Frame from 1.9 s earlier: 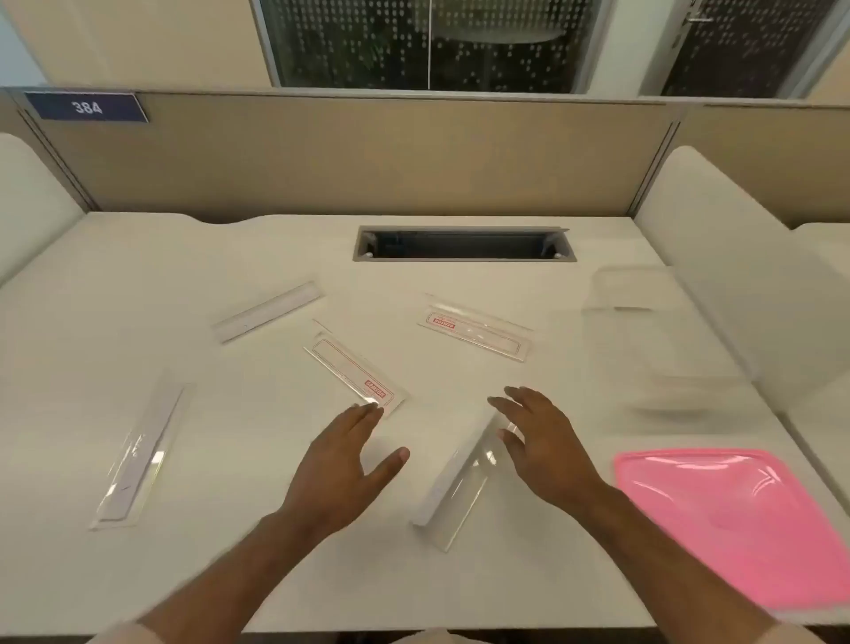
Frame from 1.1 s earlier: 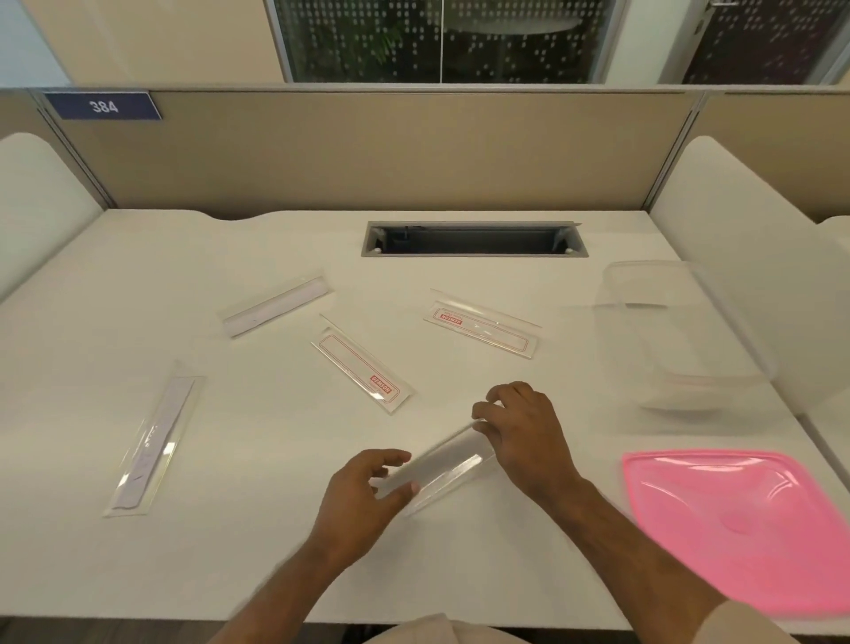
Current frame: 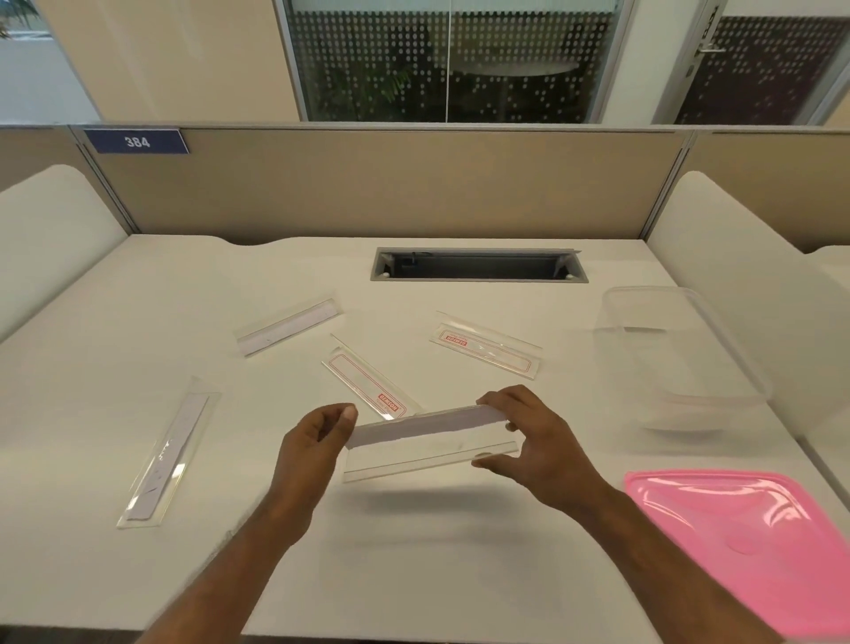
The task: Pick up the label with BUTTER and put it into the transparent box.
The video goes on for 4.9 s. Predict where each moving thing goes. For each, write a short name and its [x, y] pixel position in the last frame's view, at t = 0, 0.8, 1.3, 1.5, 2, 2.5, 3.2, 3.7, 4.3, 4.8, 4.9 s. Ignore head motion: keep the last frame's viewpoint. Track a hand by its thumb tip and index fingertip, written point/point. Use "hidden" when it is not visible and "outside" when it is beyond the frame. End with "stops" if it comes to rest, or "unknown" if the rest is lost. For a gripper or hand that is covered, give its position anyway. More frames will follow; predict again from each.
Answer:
clear acrylic label reading BUTTER: [430, 441] [423, 406] [424, 393] [425, 391] [428, 375] [436, 372] [503, 377] [598, 387] [684, 339] [631, 355] [628, 361]
left hand: [352, 408]/[358, 412] [353, 417]/[363, 409] [354, 430]/[354, 382] [356, 433]/[352, 374] [357, 417]/[347, 349] [363, 416]/[353, 351] [428, 414]/[424, 356] [524, 385]/[523, 325] [522, 419]/[478, 378] stops
right hand: [471, 460]/[476, 403] [508, 400]/[496, 383] [509, 413]/[503, 368] [510, 414]/[506, 363] [517, 399]/[516, 341] [528, 399]/[525, 339] [595, 399]/[583, 353] [631, 398]/[612, 370] [688, 342]/[699, 332] [641, 365]/[655, 356] [641, 377]/[647, 370]

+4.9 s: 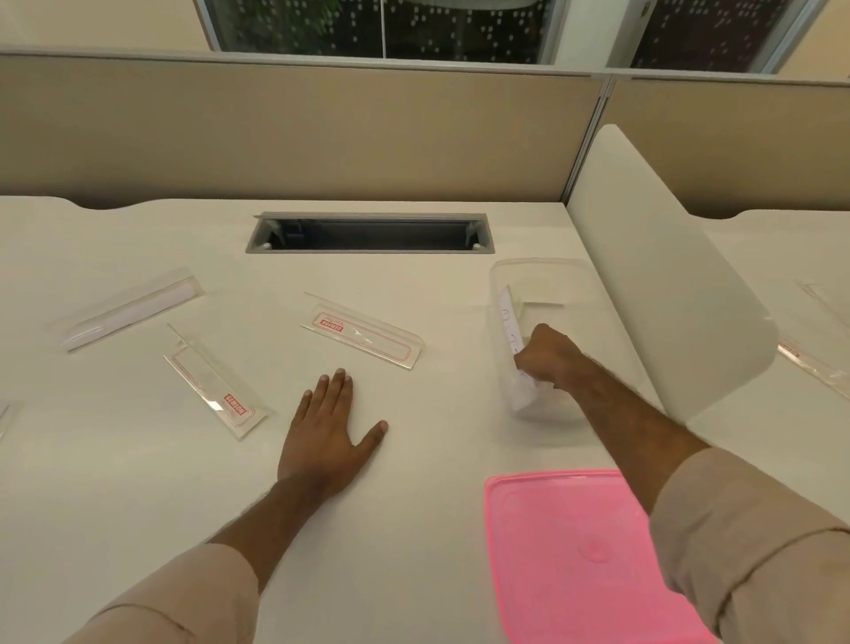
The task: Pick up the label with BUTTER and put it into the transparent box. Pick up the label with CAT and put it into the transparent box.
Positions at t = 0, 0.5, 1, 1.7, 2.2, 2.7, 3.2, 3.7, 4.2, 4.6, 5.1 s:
clear acrylic label reading CAT: [364, 333] [364, 333] [361, 331] [368, 358] [317, 407] [250, 414] [250, 411] [222, 377] [221, 391] [251, 392] [262, 391]
left hand: [379, 420]/[342, 372] [378, 418]/[339, 369] [376, 413]/[333, 368] [364, 411]/[333, 375] [226, 402]/[204, 381] [161, 417]/[134, 323] [224, 414]/[235, 373] [162, 362]/[163, 355] [167, 399]/[162, 384] [151, 432]/[85, 328] [187, 440]/[165, 336]
right hand: [522, 366]/[531, 356] [511, 292]/[530, 293] [408, 340]/[402, 334] [426, 377]/[425, 383] [387, 432]/[382, 420] [329, 406]/[318, 398] [278, 384]/[267, 372] [242, 416]/[281, 341] [240, 475]/[266, 395] [301, 443]/[311, 372] [315, 420]/[315, 347]

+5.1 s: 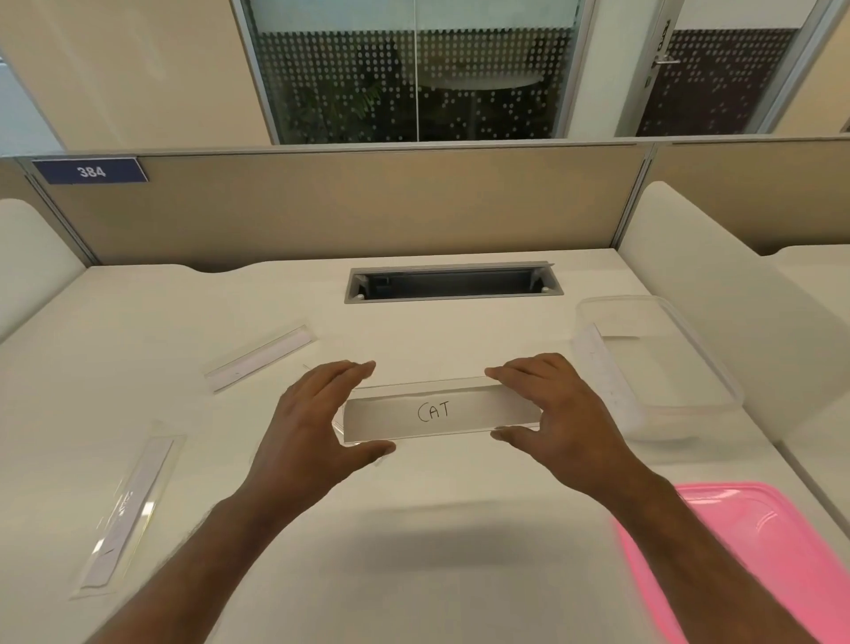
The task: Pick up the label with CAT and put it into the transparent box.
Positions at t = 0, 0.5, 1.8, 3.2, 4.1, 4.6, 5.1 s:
clear acrylic label reading CAT: [438, 409] [442, 407] [504, 430] [647, 350] [608, 371] [613, 370] hidden
left hand: [390, 449]/[373, 364] [392, 453]/[372, 385] [447, 454]/[447, 389] [500, 424]/[460, 388] [499, 424]/[460, 388] [501, 426]/[460, 386] [420, 423]/[409, 393]
right hand: [491, 430]/[488, 370] [498, 427]/[493, 358] [574, 420]/[560, 405] [659, 356]/[680, 356] [618, 390]/[631, 380] [613, 368]/[652, 377] [568, 338]/[568, 351]

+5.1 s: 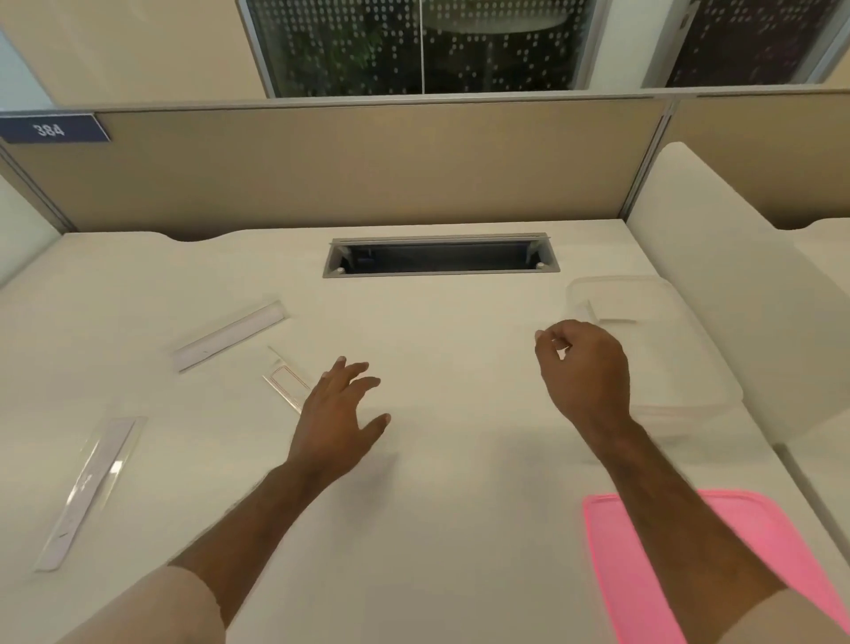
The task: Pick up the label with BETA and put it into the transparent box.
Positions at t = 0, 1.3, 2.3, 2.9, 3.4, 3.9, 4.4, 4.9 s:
clear acrylic label reading BETA: [291, 385] [299, 391] [335, 390] [355, 413] [362, 392] [369, 376] [387, 375] [494, 352]
left hand: [385, 415]/[375, 381] [296, 420]/[292, 415] [317, 469]/[302, 436] [306, 463]/[300, 403] [306, 431]/[302, 365] [309, 416]/[305, 347] [329, 415]/[326, 347] [386, 385]/[355, 348]
right hand: [546, 331]/[546, 344] [358, 424]/[352, 430] [393, 436]/[414, 404] [411, 428]/[438, 352] [422, 425]/[445, 341] [434, 410]/[458, 325] [453, 407]/[470, 327] [533, 390]/[561, 330]

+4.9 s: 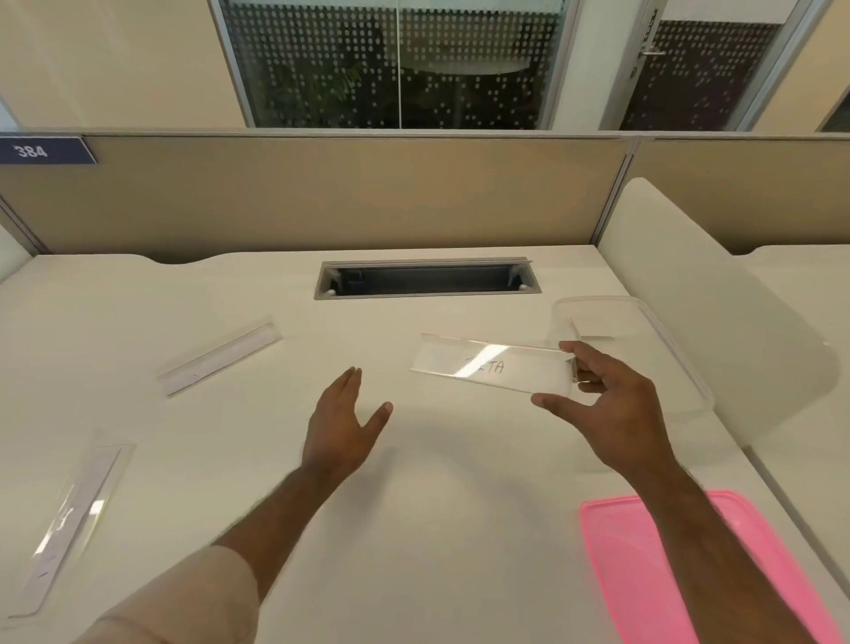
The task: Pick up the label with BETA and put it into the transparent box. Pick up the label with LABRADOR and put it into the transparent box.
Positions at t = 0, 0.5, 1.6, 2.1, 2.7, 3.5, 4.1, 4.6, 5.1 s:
clear acrylic label reading BETA: [495, 365] [615, 330] [614, 368] stops
clear acrylic label reading LABRADOR: [68, 528] [68, 528] [68, 528] [68, 528] [68, 528] [91, 504] [225, 509] [289, 491] [354, 473]
left hand: [386, 402]/[354, 367] [424, 415]/[397, 382] [423, 416]/[396, 382] [421, 415]/[394, 383] [225, 489]/[218, 467] [63, 550]/[74, 555] [180, 546]/[179, 546] [231, 512]/[216, 468] [281, 531]/[259, 475]
right hand: [533, 400]/[556, 343] [647, 359]/[687, 314] [629, 412]/[657, 380] [614, 366]/[635, 366] [406, 413]/[415, 421] [237, 465]/[236, 471] [313, 489]/[305, 454] [381, 470]/[368, 468] [445, 458]/[434, 458]

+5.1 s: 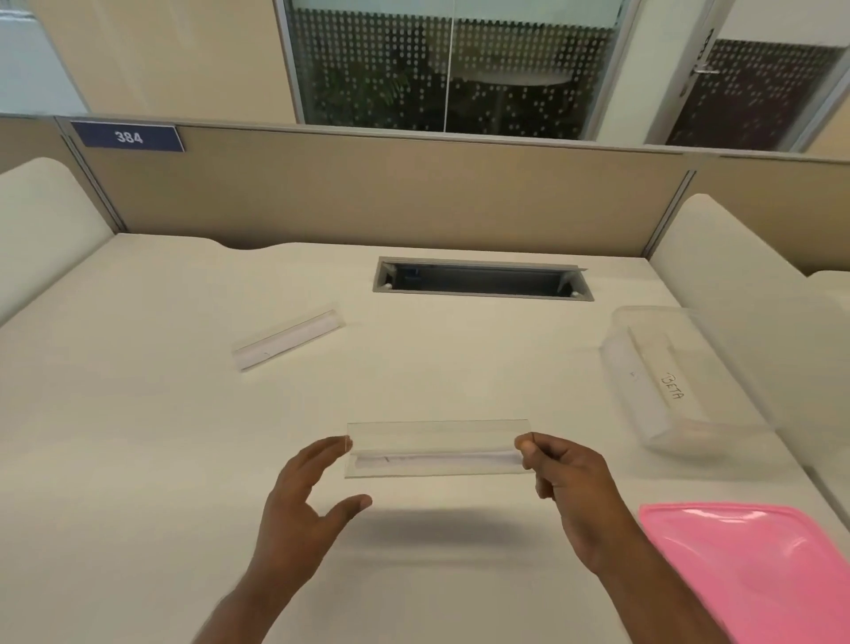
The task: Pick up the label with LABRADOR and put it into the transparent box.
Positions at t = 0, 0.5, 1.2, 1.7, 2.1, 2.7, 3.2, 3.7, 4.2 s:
clear acrylic label reading LABRADOR: [438, 450] [461, 445] [480, 444] [496, 442] [510, 444] [557, 450] [614, 423] [700, 352] [673, 364]
left hand: [366, 499]/[351, 444] [371, 465]/[380, 456] [396, 440]/[405, 440] [410, 432]/[416, 432] [417, 430]/[431, 432] [457, 416]/[472, 418] [497, 388]/[492, 393] [501, 417]/[467, 385] [499, 418]/[466, 385]
right hand: [523, 445]/[513, 443] [555, 428]/[534, 430] [562, 425]/[553, 418] [577, 425]/[569, 418] [595, 435]/[590, 431] [638, 446]/[617, 428] [699, 432]/[669, 421] [765, 377]/[755, 373] [719, 374]/[718, 370]

